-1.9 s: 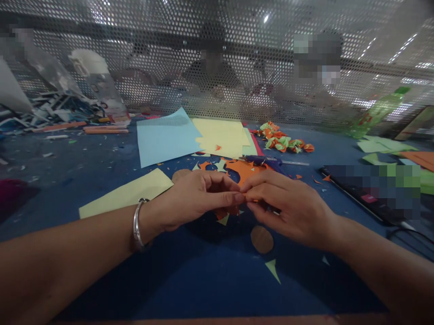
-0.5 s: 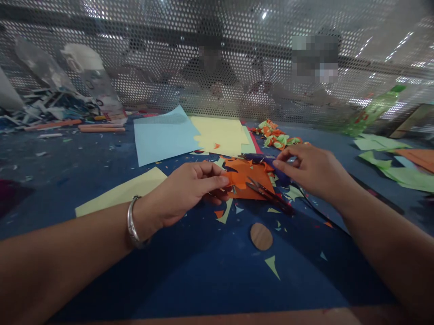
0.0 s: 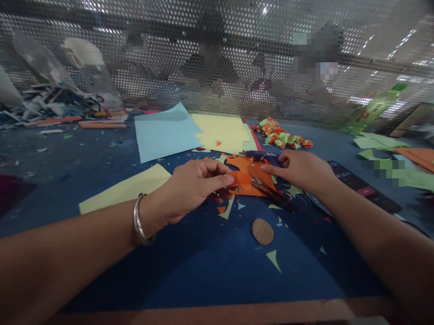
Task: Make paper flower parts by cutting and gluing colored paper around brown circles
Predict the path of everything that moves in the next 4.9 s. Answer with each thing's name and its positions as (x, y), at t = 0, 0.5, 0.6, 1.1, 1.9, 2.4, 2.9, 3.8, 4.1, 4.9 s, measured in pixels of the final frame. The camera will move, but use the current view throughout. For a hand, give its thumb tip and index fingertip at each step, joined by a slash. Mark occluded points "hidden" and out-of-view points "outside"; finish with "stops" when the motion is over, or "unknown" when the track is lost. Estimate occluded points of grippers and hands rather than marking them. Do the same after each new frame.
small orange paper petal: (241, 180) (235, 179) (234, 179) (229, 180) (226, 184) (227, 185) (227, 186) (227, 186) (228, 187) (235, 172)
blue hot glue gun: (267, 157) (268, 153) (270, 148) (268, 147) (263, 152) (263, 152) (263, 152) (263, 152) (263, 153) (271, 159)
left hand: (237, 178)/(233, 182) (233, 178)/(229, 182) (232, 178)/(228, 182) (227, 177)/(223, 182) (226, 179)/(220, 184) (225, 181)/(221, 184) (225, 181)/(220, 186) (225, 184)/(219, 188) (225, 184)/(220, 189) (228, 172)/(227, 170)
right hand: (262, 166)/(281, 169) (271, 161)/(280, 161) (273, 159)/(282, 156) (276, 163)/(282, 153) (274, 168)/(276, 157) (273, 168)/(276, 156) (274, 167)/(276, 155) (274, 167)/(276, 154) (273, 167)/(275, 156) (270, 164)/(286, 166)

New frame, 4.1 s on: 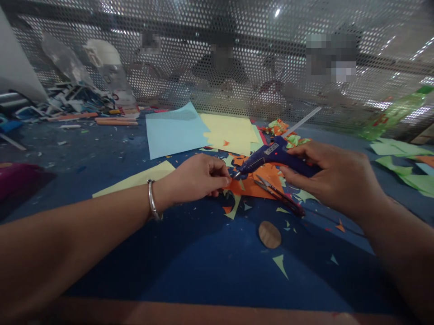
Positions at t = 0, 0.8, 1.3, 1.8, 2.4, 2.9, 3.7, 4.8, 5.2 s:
small orange paper petal: (235, 186) (243, 171) (249, 176) (252, 182) (251, 182) (222, 204) hidden hidden hidden
blue hot glue gun: (273, 153) (280, 160) stops
orange paper sheet with cut edges: (260, 181) (260, 181) (260, 181) (260, 181) (260, 181) (260, 181) (260, 181) (241, 134) (252, 136)
left hand: (233, 182)/(228, 188) (237, 171)/(236, 169) (240, 174)/(242, 175) (250, 183)/(242, 181) (251, 184)/(238, 190) (215, 207)/(210, 203) (231, 179)/(228, 183) (224, 151)/(214, 151) (233, 162)/(221, 162)
right hand: (283, 168)/(286, 157) (280, 165)/(296, 169) (256, 186)/(260, 183) (263, 181)/(266, 191) (259, 184)/(259, 194) (263, 209)/(268, 215) (292, 163)/(290, 159) (297, 162)/(300, 162) (277, 164)/(274, 169)

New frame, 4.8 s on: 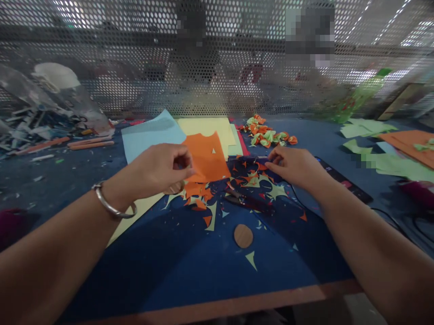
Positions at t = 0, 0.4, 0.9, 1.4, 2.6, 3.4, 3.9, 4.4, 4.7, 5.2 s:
orange paper sheet with cut edges: (205, 158) (214, 161) (232, 148) (227, 154) (240, 141) (235, 144) (223, 154) (163, 133) (175, 146) (200, 170)
left hand: (195, 171)/(187, 171) (203, 183)/(193, 184) (181, 166)/(174, 138) (185, 191)/(184, 179) (188, 186)/(193, 181) (201, 180)/(194, 193) (200, 173)/(202, 161) (177, 153)/(166, 168) (180, 161)/(171, 173) (185, 178)/(181, 171)
right hand: (268, 164)/(271, 163) (241, 179)/(243, 179) (248, 167)/(255, 175) (242, 169)/(247, 176) (251, 160)/(258, 170) (247, 162)/(253, 170) (241, 168)/(247, 175) (227, 216)/(231, 211) (239, 242)/(240, 234) (239, 237)/(239, 232)

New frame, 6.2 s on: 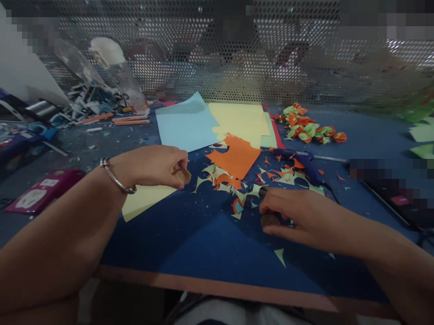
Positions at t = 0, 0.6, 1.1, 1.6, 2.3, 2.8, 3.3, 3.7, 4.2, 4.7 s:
dark red-handled scissors: (282, 197) (282, 197) (282, 197) (282, 197) (280, 183) (280, 175) (272, 180) (268, 180) stops
folded yellow paper strip: (149, 196) (153, 192) (160, 189) (218, 191) (218, 195) (223, 200) (224, 197) (226, 199) (228, 203) (228, 206)
brown wooden disc: (183, 176) (199, 164) stops
left hand: (184, 184)/(183, 173) (173, 183)/(167, 171) (175, 184)/(180, 183) (228, 187)/(229, 180) (238, 182)/(233, 179) (241, 181)/(236, 189) (241, 179)/(228, 190) (243, 183)/(219, 194) (242, 185)/(230, 201) (244, 188)/(242, 200)
right hand: (265, 225)/(267, 223) (267, 225)/(271, 225) (269, 222)/(273, 218) (292, 181)/(300, 186) (286, 193)/(294, 195) (274, 178)/(283, 174) (270, 186)/(270, 188) (272, 185)/(274, 193) (271, 185)/(273, 194) (271, 187)/(274, 197)

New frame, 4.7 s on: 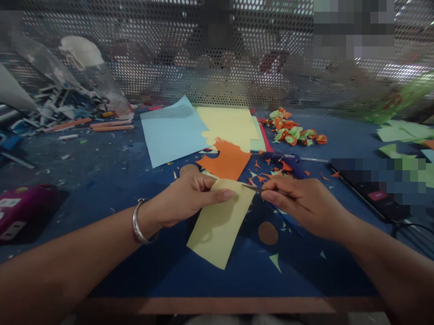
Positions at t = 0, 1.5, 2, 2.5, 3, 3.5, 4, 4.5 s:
dark red-handled scissors: (258, 190) (255, 193) (255, 194) (254, 195) (254, 196) (253, 198) (252, 201) (253, 202)
folded yellow paper strip: (221, 222) (221, 233) (221, 235) (223, 239) (224, 240) (226, 244) (225, 252) (225, 255)
left hand: (236, 197)/(235, 208) (239, 202)/(233, 217) (242, 201)/(236, 217) (242, 203)/(236, 221) (240, 204)/(241, 219) (244, 209)/(241, 225) (244, 214)/(238, 230) (249, 216)/(236, 232)
right hand: (263, 193)/(267, 202) (257, 197)/(265, 209) (257, 198)/(264, 209) (256, 198)/(265, 211) (256, 199)/(266, 212) (254, 202)/(265, 213) (254, 206)/(262, 215) (253, 208)/(261, 217)

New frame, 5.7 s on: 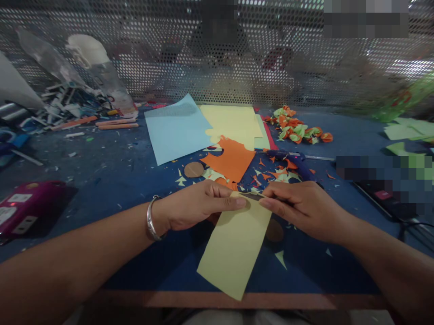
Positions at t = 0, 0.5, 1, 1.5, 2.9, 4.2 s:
folded yellow paper strip: (235, 245) (236, 247) (236, 250) (236, 254) (232, 261) (150, 224)
left hand: (251, 203)/(246, 224) (253, 205)/(249, 223) (252, 206)/(244, 226) (254, 209)/(244, 228) (256, 223)/(225, 228) unknown
right hand: (260, 200)/(268, 211) (260, 202)/(268, 213) (260, 203)/(268, 214) (260, 205)/(266, 214) (257, 210)/(268, 219) (262, 203)/(271, 212)

